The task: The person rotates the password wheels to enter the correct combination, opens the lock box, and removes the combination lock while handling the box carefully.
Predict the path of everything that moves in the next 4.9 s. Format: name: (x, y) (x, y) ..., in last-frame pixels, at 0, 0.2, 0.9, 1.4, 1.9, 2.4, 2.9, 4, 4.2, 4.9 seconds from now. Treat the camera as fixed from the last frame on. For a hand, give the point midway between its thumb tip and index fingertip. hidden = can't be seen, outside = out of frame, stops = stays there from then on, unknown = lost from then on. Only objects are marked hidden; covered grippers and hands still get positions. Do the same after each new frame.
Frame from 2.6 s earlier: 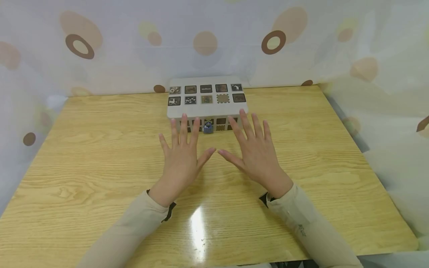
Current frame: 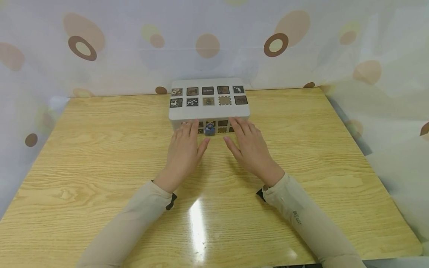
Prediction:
left hand: (208, 130) (208, 130) (206, 130) (208, 131) (210, 131) (212, 131) (212, 132) (214, 134) stops

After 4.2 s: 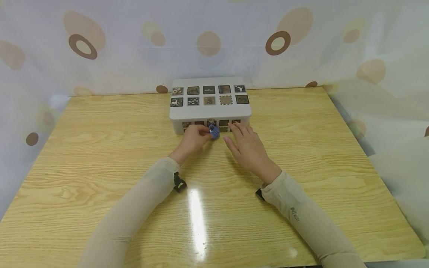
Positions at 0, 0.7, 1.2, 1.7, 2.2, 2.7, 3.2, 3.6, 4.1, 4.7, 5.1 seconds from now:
right hand: (231, 131) (230, 131) (230, 132) (228, 132) (227, 132) (226, 132) (222, 132) (221, 133) stops

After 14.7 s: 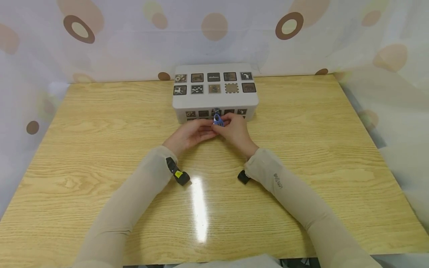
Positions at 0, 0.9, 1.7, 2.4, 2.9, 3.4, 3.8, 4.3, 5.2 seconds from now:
right hand: (221, 124) (222, 123) (220, 123) (225, 123) (224, 122) (223, 124) (231, 115) (251, 93) (251, 93)

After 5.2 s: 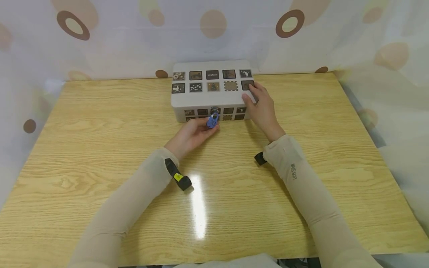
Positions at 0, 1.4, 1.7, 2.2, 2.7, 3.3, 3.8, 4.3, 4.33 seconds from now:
small blue combination padlock: (212, 121) (215, 120) (216, 121) (216, 120) (217, 121) (220, 120) (223, 119) (233, 125) (233, 126)
left hand: (216, 120) (218, 118) (218, 118) (218, 119) (219, 119) (222, 119) (225, 120) (233, 127) (234, 127)
right hand: (250, 91) (251, 91) (250, 92) (250, 92) (254, 96) (241, 112) (233, 119) (241, 124) (242, 124)

